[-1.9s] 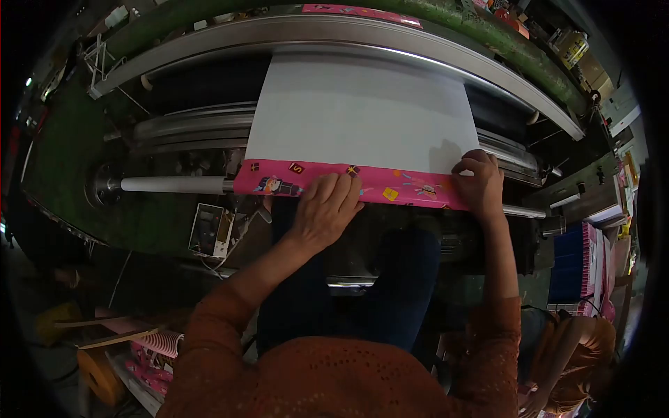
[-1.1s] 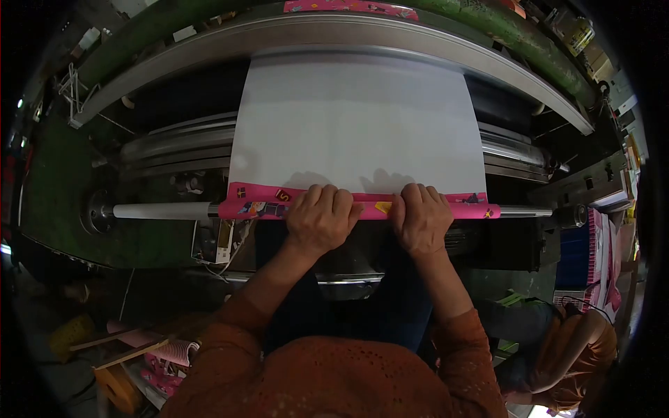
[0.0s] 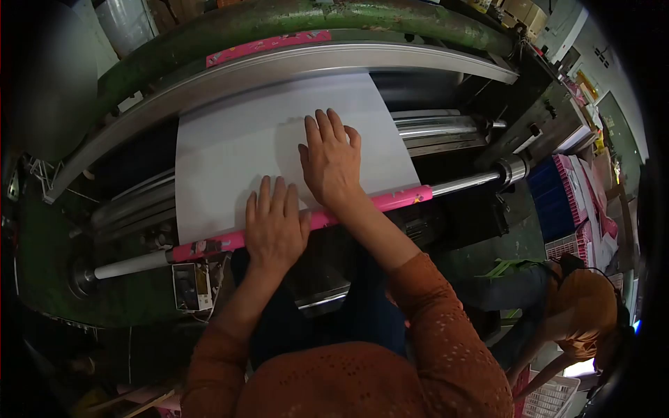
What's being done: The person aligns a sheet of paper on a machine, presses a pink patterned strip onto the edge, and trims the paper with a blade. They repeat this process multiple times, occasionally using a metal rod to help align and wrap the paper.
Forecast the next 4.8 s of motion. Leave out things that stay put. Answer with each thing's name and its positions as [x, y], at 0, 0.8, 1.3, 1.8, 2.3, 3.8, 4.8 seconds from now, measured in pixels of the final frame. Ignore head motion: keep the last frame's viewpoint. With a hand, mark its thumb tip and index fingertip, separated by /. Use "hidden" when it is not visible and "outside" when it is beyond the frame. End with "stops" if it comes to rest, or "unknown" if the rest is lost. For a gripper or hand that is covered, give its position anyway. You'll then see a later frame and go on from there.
small metal blade: hidden outside [289, 281] [346, 273] hidden hidden [446, 202]
pink patterned paper roll: [310, 222] [298, 217] [298, 217] [298, 217] [298, 217] [317, 221] [557, 216]
metal winding rod: [310, 222] [291, 214] [291, 214] [291, 214] [291, 214] [301, 241] [303, 212]
left hand: [301, 214]/[290, 185] [287, 289]/[280, 281] [288, 281]/[290, 274] [294, 283]/[288, 280] [293, 282]/[288, 281] [232, 251]/[221, 234] [426, 237]/[431, 226]
right hand: [305, 158]/[314, 128] outside/[341, 5] [298, 292]/[298, 284] [350, 276]/[352, 273] [348, 277]/[348, 275] [424, 142]/[426, 140] [452, 213]/[452, 217]

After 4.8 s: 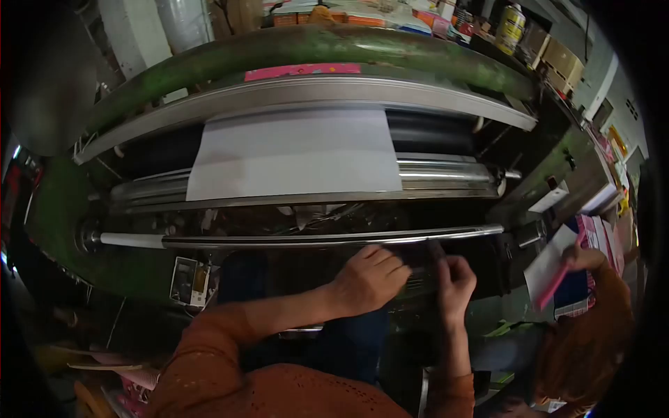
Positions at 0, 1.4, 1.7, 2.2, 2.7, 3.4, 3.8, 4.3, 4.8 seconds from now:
small metal blade: [435, 249] [326, 28] [326, 28] [326, 28] [326, 28] [326, 28] [326, 28] [326, 28] [334, 29]
white-backed wrapping paper sheet: [296, 155] [285, 177] [284, 164] [291, 165] [289, 169] [286, 181] [291, 174] [288, 173] [275, 172]
pink patterned paper roll: hidden hidden [257, 232] [274, 235] [275, 238] [276, 244] [281, 242] [276, 242] [256, 242]
metal winding rod: [314, 240] [314, 240] [314, 240] [305, 238] [299, 250] [297, 258] [296, 254] [294, 245] [265, 236]
left hand: [400, 280]/[407, 270] [191, 257]/[197, 261] [198, 252]/[200, 246] [270, 251]/[257, 233] [270, 235]/[253, 233] [255, 246]/[243, 221] [263, 230]/[251, 201] [274, 284]/[270, 264] [259, 294]/[254, 283]
right hand: [440, 261]/[440, 266] [372, 265]/[388, 246] [372, 218]/[375, 212] [295, 238]/[301, 228] [292, 226]/[305, 229] [293, 177]/[301, 168] [294, 217]/[308, 189] [313, 190]/[321, 167] [326, 36]/[337, 48]

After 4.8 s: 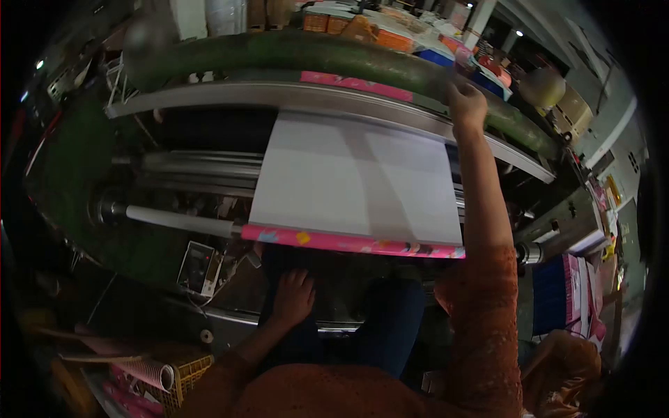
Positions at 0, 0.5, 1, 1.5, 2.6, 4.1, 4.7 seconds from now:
small metal blade: [455, 78] [298, 296] hidden hidden hidden [505, 251] [497, 298]
pink patterned paper roll: [353, 243] [353, 243] [353, 243] [353, 243] [353, 243] [463, 253] [553, 261]
metal winding rod: [340, 241] [340, 241] [340, 241] [340, 241] [340, 241] [363, 244] [337, 237]
left hand: [312, 293]/[308, 282] [278, 265]/[276, 261] [208, 276]/[208, 281] [211, 280]/[210, 281] [255, 277]/[254, 271] [403, 256]/[409, 246] [513, 262]/[521, 252]
right hand: [443, 80]/[444, 91] [307, 304]/[309, 304] [274, 300]/[278, 299] [267, 299]/[270, 297] [303, 277]/[305, 275] [504, 261]/[507, 259] [493, 306]/[492, 308]

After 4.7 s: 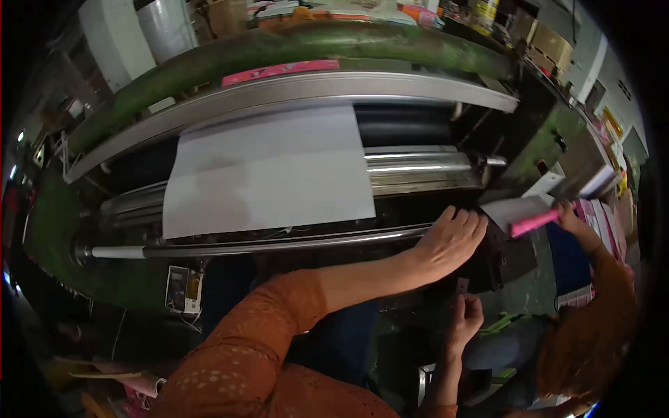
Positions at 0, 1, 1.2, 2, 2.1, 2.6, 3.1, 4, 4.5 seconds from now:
small metal blade: [462, 285] [271, 35] [271, 35] [271, 35] [271, 35] [271, 35] [271, 35] [271, 35] [275, 30]
white-backed wrapping paper sheet: [270, 172] [262, 188] [253, 181] [259, 172] [260, 173] [265, 181] [262, 186] [263, 177] [271, 169]
pink patterned paper roll: hidden hidden hidden [263, 240] [264, 241] [267, 250] [259, 253] [262, 250] [263, 244]
metal winding rod: [293, 243] [293, 243] [293, 243] [283, 243] [283, 245] [285, 261] [279, 259] [283, 251] [280, 241]
left hand: [467, 235]/[478, 218] [162, 274]/[170, 268] [150, 267]/[159, 263] [232, 254]/[220, 238] [234, 254]/[221, 240] [231, 237]/[219, 241] [203, 220]/[196, 199] [219, 265]/[212, 244] [240, 296]/[235, 285]
right hand: [459, 296]/[457, 299] [367, 266]/[360, 257] [379, 258]/[392, 246] [276, 238]/[282, 231] [254, 244]/[264, 236] [263, 229]/[270, 234] [257, 199]/[260, 175] [238, 219]/[244, 189] [275, 27]/[293, 43]

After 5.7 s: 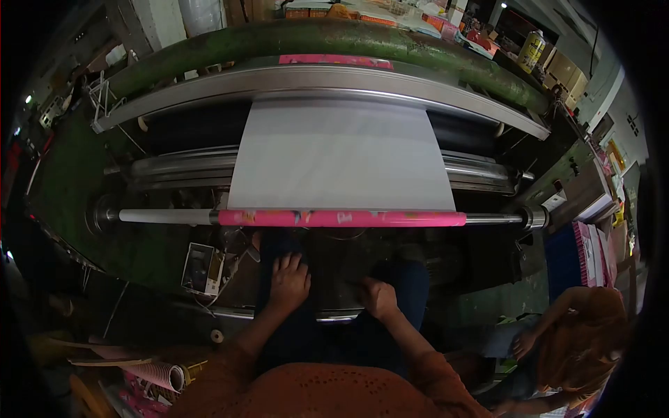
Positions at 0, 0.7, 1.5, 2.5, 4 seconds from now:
small metal blade: [356, 284] [237, 179] hidden [512, 266] [417, 26]
pink patterned paper roll: [342, 218] [342, 218] [337, 236] [514, 220] hidden
metal winding rod: [329, 218] [329, 218] [326, 258] [334, 226] [334, 226]
left hand: [308, 277]/[304, 269] [301, 261]/[295, 250] [283, 237]/[274, 214] [503, 217]/[500, 216] [260, 230]/[266, 233]
right hand: [360, 290]/[360, 285] [268, 183]/[268, 179] [279, 176]/[279, 174] [505, 276]/[504, 278] [431, 232]/[431, 236]

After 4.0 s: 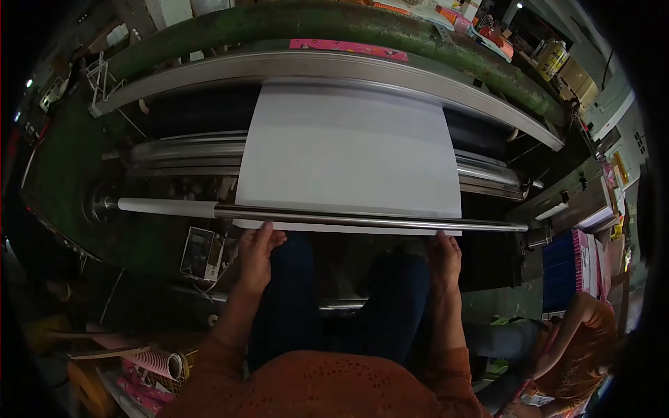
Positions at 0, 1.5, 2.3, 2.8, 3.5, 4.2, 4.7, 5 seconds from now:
small metal blade: [461, 25] [461, 25] [461, 25] [461, 25] [442, 26] [360, 289] [363, 290] [359, 286]
metal winding rod: [334, 218] [333, 239] [337, 235] [339, 226] [333, 214] stops
left hand: [267, 223]/[273, 227] [355, 209]/[335, 208] [346, 197]/[337, 169] [362, 181]/[352, 148] [317, 273]/[312, 265] [317, 264]/[313, 259] stops
right hand: [440, 233]/[440, 237] [372, 208]/[383, 206] [380, 189]/[388, 165] [379, 215]/[397, 186] [437, 33]/[434, 40] [369, 292]/[371, 288] stops

